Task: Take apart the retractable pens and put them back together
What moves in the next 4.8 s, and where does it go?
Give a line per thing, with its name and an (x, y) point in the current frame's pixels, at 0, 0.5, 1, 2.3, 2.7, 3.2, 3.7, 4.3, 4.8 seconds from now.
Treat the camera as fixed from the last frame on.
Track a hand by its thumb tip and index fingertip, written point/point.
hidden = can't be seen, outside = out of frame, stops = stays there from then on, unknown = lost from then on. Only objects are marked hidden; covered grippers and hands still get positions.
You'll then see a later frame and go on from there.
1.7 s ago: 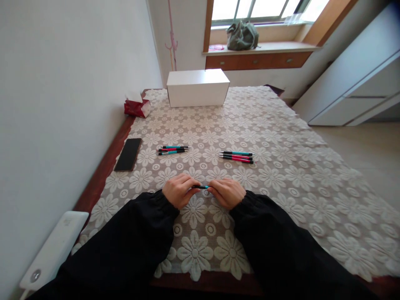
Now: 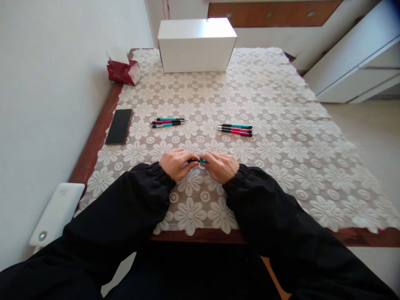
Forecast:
teal retractable pen barrel: (204, 162) (206, 159) (216, 152) (230, 146) (224, 148) (217, 150) (219, 150) hidden hidden
black pen grip with tip: (194, 161) (193, 156) (186, 152) (188, 153) (189, 160) (188, 156) (188, 157) (190, 154) (190, 150)
thin white ink refill: hidden (199, 158) (195, 152) (200, 155) (202, 161) (209, 160) stops
left hand: (198, 164)/(197, 161) (193, 158)/(195, 157) (185, 154)/(188, 152) (191, 158)/(193, 153) (189, 163)/(190, 162) (183, 162)/(190, 159) (179, 157)/(189, 158) (184, 159)/(191, 158) (185, 163)/(191, 159)
right hand: (201, 163)/(200, 161) (205, 160)/(202, 159) (214, 153)/(210, 153) (209, 157)/(206, 159) (212, 157)/(210, 158) (221, 151)/(215, 152) (225, 151)/(215, 153) (221, 153)/(217, 152) (216, 156)/(213, 155)

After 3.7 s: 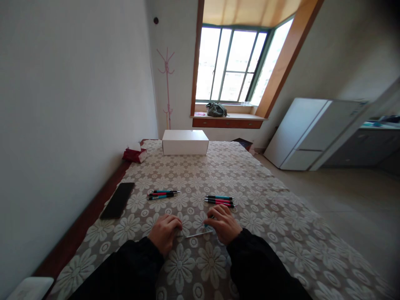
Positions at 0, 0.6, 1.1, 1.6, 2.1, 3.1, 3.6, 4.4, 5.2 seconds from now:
teal retractable pen barrel: (207, 223) hidden hidden hidden hidden hidden (220, 217) (211, 221) (223, 221)
black pen grip with tip: (179, 231) (181, 227) (181, 223) (181, 222) (181, 223) (181, 224) (181, 227) (180, 222) (180, 223)
left hand: (171, 231)/(180, 232) (175, 233)/(182, 232) (176, 239)/(182, 234) (177, 237)/(181, 234) stops
right hand: (213, 224)/(204, 226) (209, 226)/(205, 225) (205, 230)/(202, 228) (211, 220)/(206, 218) (216, 219)/(211, 219) (215, 219)/(210, 221) (213, 214)/(210, 213) (209, 224)/(205, 222) (202, 234)/(200, 234)

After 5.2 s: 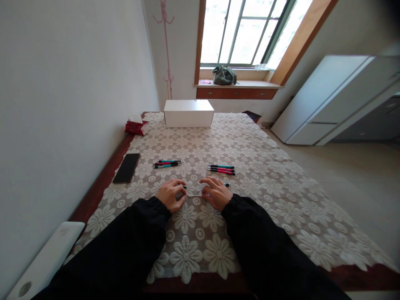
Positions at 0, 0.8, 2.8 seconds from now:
left hand: (184, 198)/(185, 197) (177, 184)/(176, 182) unknown
right hand: (204, 195)/(203, 195) (198, 195)/(196, 193) (209, 185)/(206, 184)

